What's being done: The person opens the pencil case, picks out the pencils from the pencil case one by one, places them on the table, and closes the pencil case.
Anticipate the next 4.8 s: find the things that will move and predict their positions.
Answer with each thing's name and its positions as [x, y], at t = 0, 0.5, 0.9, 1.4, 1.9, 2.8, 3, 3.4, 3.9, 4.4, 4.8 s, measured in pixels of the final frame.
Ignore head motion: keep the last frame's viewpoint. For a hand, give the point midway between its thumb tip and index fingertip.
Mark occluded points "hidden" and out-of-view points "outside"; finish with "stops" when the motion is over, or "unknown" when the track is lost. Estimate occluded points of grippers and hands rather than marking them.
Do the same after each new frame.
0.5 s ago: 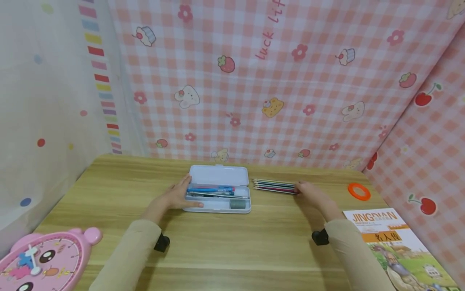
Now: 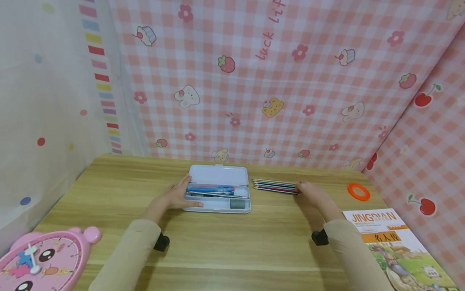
green pencil: [217, 195] [217, 195] [217, 195] [217, 195] [216, 195] [238, 187] [250, 181] [280, 187] [282, 193] stops
right hand: [293, 192] [290, 191] [264, 188] [231, 192] [229, 195] [250, 185] [264, 182] [287, 190] [291, 194] [285, 192] [257, 181]

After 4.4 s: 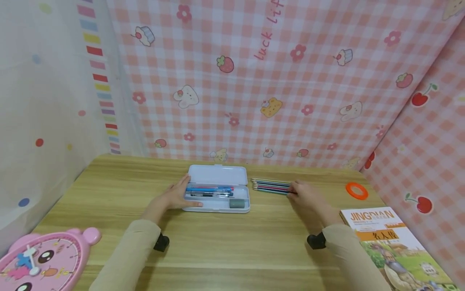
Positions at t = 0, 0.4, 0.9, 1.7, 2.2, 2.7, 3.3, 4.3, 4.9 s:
right hand: [284, 191] [256, 181] [244, 178] [244, 176] [245, 172] [246, 163] [246, 162] [244, 185] [241, 192]

